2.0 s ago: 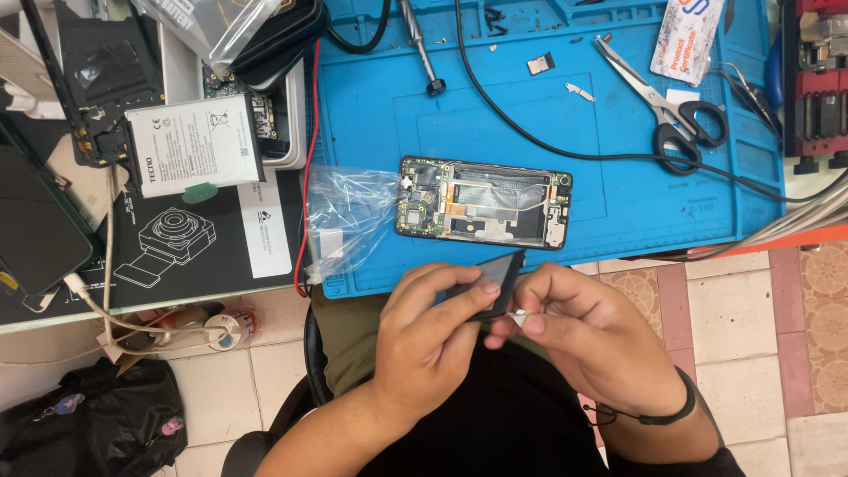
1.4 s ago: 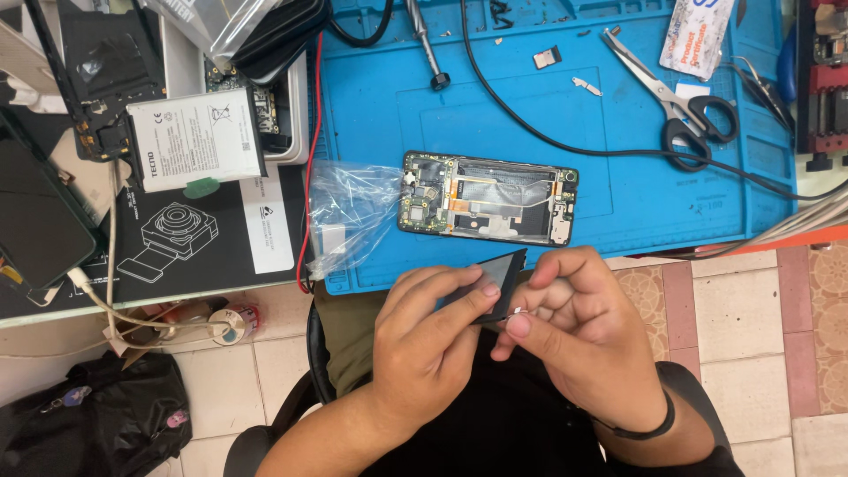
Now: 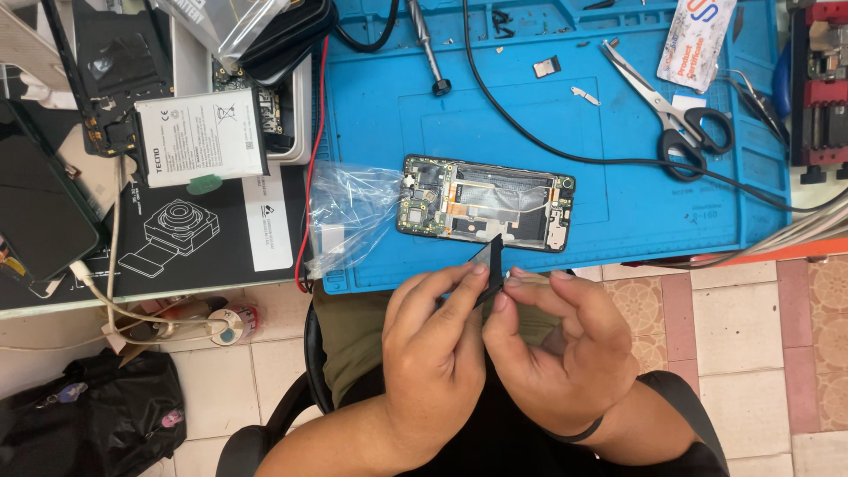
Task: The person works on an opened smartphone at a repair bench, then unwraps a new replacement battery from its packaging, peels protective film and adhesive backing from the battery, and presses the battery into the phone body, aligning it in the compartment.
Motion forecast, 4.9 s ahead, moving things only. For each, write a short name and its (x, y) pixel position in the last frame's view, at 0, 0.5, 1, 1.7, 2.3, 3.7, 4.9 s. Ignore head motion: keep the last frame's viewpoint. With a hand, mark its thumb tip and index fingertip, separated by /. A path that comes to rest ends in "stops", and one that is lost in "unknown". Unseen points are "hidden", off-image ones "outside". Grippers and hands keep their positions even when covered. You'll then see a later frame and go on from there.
replacement battery with yellow sticker: (488, 276) (490, 282) (473, 312) (442, 286) (447, 283) (451, 308) (467, 316)
small white protective film strip: (510, 276) (511, 285) (512, 294) (497, 295) (473, 283) hidden hidden
small white protective film strip: hidden hidden hidden (461, 228) (465, 234) (487, 278) hidden
left hand: (472, 306)/(482, 265) (476, 313)/(484, 271) (486, 318)/(483, 282) (421, 294)/(417, 246) (434, 305)/(430, 260) (465, 317)/(441, 286) (474, 333)/(468, 290)
right hand: (501, 294)/(566, 274) (502, 299)/(557, 279) (524, 296)/(580, 270) (506, 304)/(558, 275) (478, 288)/(523, 259) (501, 277)/(532, 247) (493, 282)/(524, 266)

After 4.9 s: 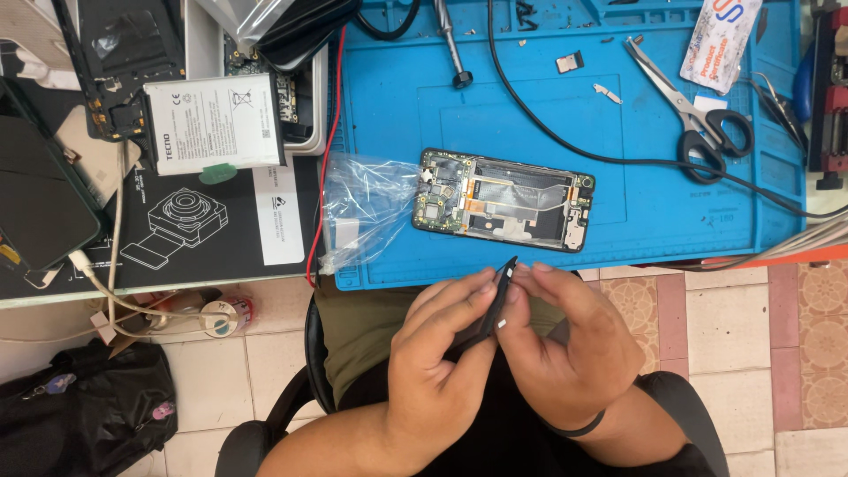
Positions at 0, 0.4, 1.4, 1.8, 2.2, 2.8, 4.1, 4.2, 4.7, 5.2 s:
replacement battery with yellow sticker: (488, 315) (479, 322) (469, 317) (455, 306) (455, 292) (450, 290) (479, 319) (498, 314) (561, 188) (534, 190)
small white protective film strip: hidden hidden (488, 324) (480, 311) (481, 288) hidden hidden hidden hidden hidden
small white protective film strip: hidden (520, 284) (510, 287) (531, 275) (497, 294) (472, 288) (506, 322) (524, 315) hidden hidden
left hand: (492, 333)/(490, 289) (502, 333)/(496, 292) (480, 287)/(468, 291) (469, 278)/(456, 274) (438, 277)/(441, 261) (438, 289)/(439, 268) (468, 302)/(472, 287) (482, 306)/(483, 288) (466, 271)/(411, 216) (479, 247)/(434, 200)
right hand: (515, 281)/(551, 267) (528, 295)/(587, 276) (528, 290)/(564, 261) (543, 274)/(570, 249) (507, 302)/(553, 272) (473, 303)/(501, 279) (517, 330)/(518, 310) (541, 311)/(539, 296) (580, 161)/(572, 158) (541, 163)/(534, 159)

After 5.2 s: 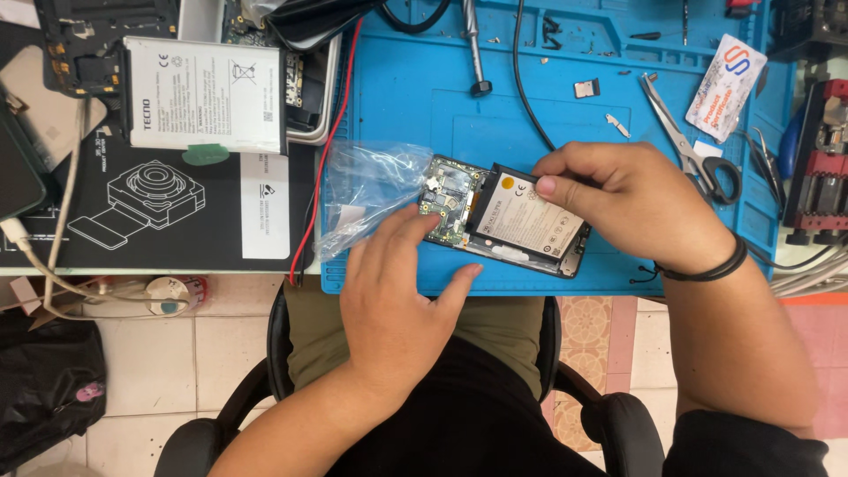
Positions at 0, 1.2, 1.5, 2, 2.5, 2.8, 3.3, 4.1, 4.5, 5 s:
replacement battery with yellow sticker: (530, 216) (514, 224) (510, 221) (528, 235) (529, 270) (505, 302) (500, 310) (488, 329) (490, 359) (485, 360)
opened smartphone: (501, 216) (500, 217) (502, 216) (508, 225) (518, 243) (498, 271) (498, 279) (493, 296) (501, 334) (497, 335)
left hand: (470, 268)/(432, 216) (477, 255)/(439, 221) (477, 254)/(440, 221) (476, 259)/(441, 222) (481, 283)/(479, 242) (469, 281)/(487, 266) (471, 294)/(490, 275) (468, 314)/(484, 284) (473, 352)/(486, 328) (467, 355)/(473, 336)
right hand: (542, 190)/(534, 184) (532, 216)/(529, 183) (528, 231)/(527, 189) (527, 246)/(536, 189) (542, 276)/(546, 240) (565, 301)/(535, 267) (544, 304)/(528, 275) (541, 324)/(526, 307) (527, 341)/(521, 291) (517, 345)/(512, 297)

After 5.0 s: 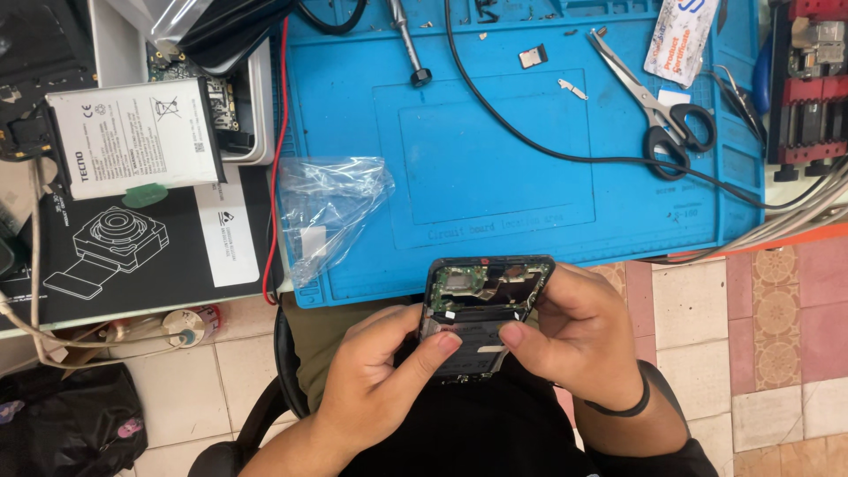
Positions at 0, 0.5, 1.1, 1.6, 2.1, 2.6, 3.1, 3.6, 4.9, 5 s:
replacement battery with yellow sticker: (472, 347) (472, 357) (470, 355) (474, 340) (470, 327) (466, 324) (482, 335) (492, 354) (457, 329) (454, 326)
opened smartphone: (480, 321) (485, 331) (486, 328) (482, 311) (474, 298) (476, 293) (498, 307) (511, 319) (472, 294) (467, 292)
left hand: (453, 344)/(457, 324) (452, 354)/(460, 322) (450, 348)/(460, 319) (463, 363)/(452, 281) (449, 344)/(455, 276) (447, 331)/(453, 294) (461, 348)/(465, 315) (467, 359)/(472, 320) (427, 335)/(450, 291) (424, 330)/(447, 287)
right hand: (501, 327)/(491, 280) (503, 338)/(495, 302) (511, 337)/(495, 300) (490, 308)/(486, 260) (480, 311)/(530, 249) (476, 308)/(544, 230) (492, 315)/(504, 246) (496, 331)/(504, 289) (475, 315)/(495, 283) (473, 312)/(490, 276)

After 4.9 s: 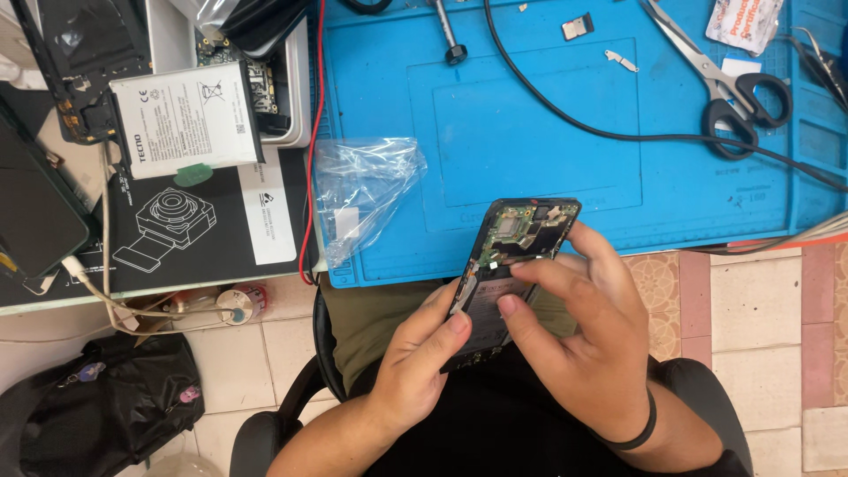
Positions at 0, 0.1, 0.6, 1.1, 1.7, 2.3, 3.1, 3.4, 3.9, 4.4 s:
replacement battery with yellow sticker: (488, 313) (484, 310) (478, 306) (471, 331) (489, 311) (485, 307) (488, 309) (484, 309) (479, 314) (477, 324)
opened smartphone: (504, 278) (499, 276) (490, 271) (481, 270) (484, 265) (484, 264) (487, 269) (483, 266) (476, 274) (474, 287)
left hand: (457, 318)/(482, 275) (454, 313)/(479, 271) (443, 305)/(467, 263) (429, 304)/(459, 261) (428, 304)/(465, 259) (434, 307)/(470, 267) (439, 314)/(473, 272) (436, 311)/(471, 272) (434, 323)/(472, 277) (468, 356)/(468, 292)
right hand: (506, 299)/(527, 266) (504, 296)/(522, 259) (493, 281)/(509, 251) (509, 318)/(525, 285) (515, 290)/(555, 229) (509, 287)/(547, 232) (513, 283)/(542, 244) (504, 285)/(541, 240) (490, 281)/(542, 274) (484, 286)/(549, 256)

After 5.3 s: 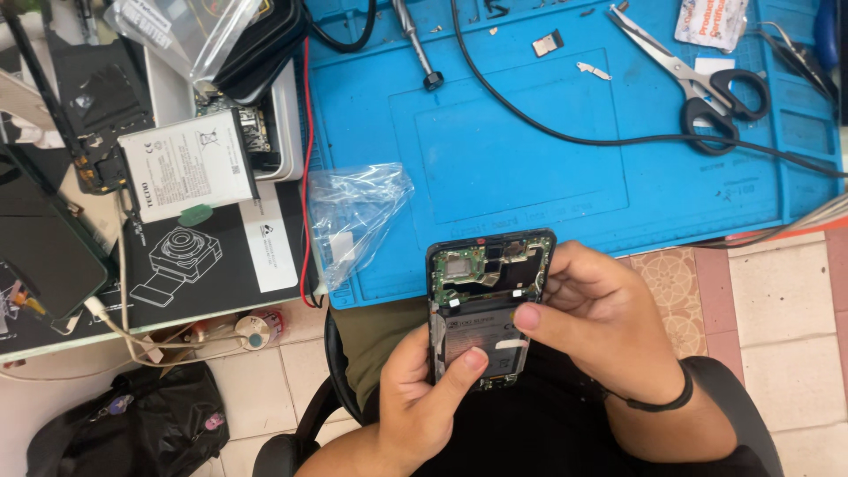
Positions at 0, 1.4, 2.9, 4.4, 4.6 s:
replacement battery with yellow sticker: (480, 339) (486, 347) (495, 360) (488, 356) (488, 357)
opened smartphone: (485, 311) (496, 321) (508, 332) (496, 331) (499, 334)
left hand: (474, 358)/(477, 320) (478, 365)/(484, 336) (482, 375)/(487, 354) (476, 373)/(478, 344) (479, 379)/(477, 349)
right hand: (521, 312)/(522, 285) (521, 331)/(519, 291) (542, 345)/(526, 299) (531, 346)/(520, 313) (533, 349)/(526, 319)

